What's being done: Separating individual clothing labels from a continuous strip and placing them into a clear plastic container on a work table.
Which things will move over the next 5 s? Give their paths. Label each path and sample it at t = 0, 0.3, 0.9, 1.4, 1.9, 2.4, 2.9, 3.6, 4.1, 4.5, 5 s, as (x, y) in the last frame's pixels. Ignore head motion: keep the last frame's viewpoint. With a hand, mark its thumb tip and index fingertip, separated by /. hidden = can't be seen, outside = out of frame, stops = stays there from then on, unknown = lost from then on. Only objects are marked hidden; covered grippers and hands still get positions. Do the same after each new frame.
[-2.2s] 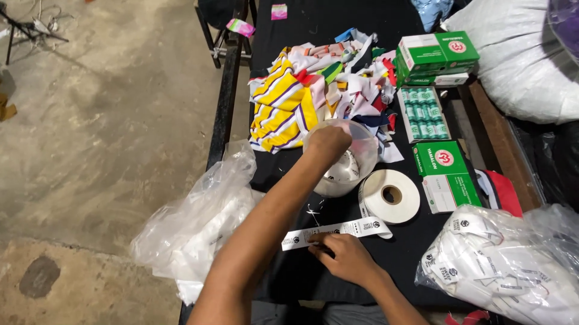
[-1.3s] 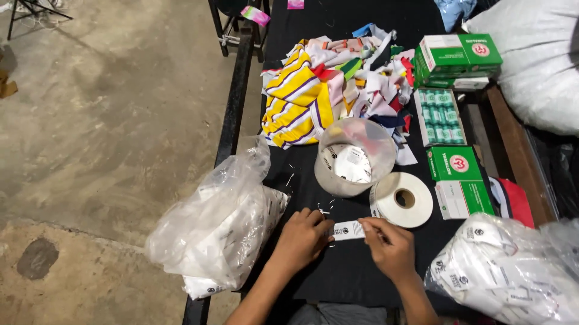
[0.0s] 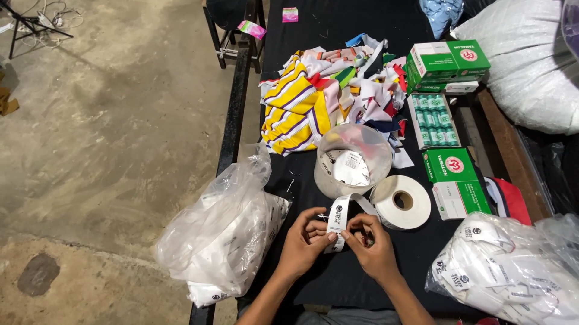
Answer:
left hand: (335, 236)/(327, 212) (335, 234)/(336, 229) (335, 236)/(337, 232) (334, 235)/(336, 228) (336, 234)/(336, 225) (336, 234)/(336, 225) (335, 234)/(335, 227) (336, 235)/(335, 229) (336, 233)/(337, 226) (335, 232)/(336, 228) (334, 232)/(333, 228)
right hand: (344, 234)/(349, 226) (339, 237)/(335, 231) (339, 237)/(339, 234) (337, 238)/(336, 233) (337, 237)/(336, 225) (338, 238)/(336, 228) (341, 236)/(336, 228) (340, 236)/(335, 227) (342, 231)/(337, 225) stops

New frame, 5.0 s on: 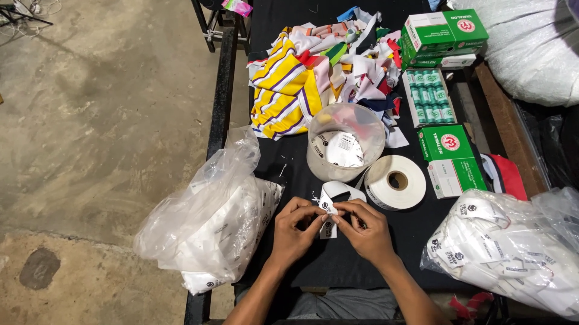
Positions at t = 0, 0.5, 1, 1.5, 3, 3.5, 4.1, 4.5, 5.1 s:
right hand: (334, 216)/(331, 205) (335, 215)/(328, 214) (336, 215)/(330, 217) stops

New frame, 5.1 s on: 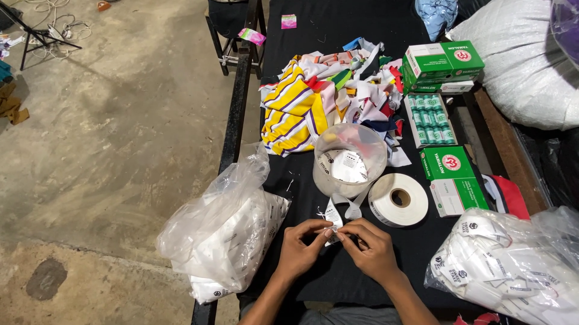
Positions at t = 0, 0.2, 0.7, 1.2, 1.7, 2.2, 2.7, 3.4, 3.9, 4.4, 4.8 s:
left hand: (332, 230)/(334, 226) (333, 231)/(335, 228) (335, 235)/(334, 232) (331, 231)/(332, 227) (335, 234)/(336, 230) (338, 236)/(338, 228) (339, 240)/(339, 229) stops
right hand: (338, 235)/(337, 232) (338, 236)/(336, 233) (343, 243)/(340, 235) (351, 240)/(340, 237) (347, 240)/(339, 235) (346, 240)/(341, 237) (345, 240)/(340, 242) (347, 239)/(342, 244) (346, 239)/(339, 240) stops

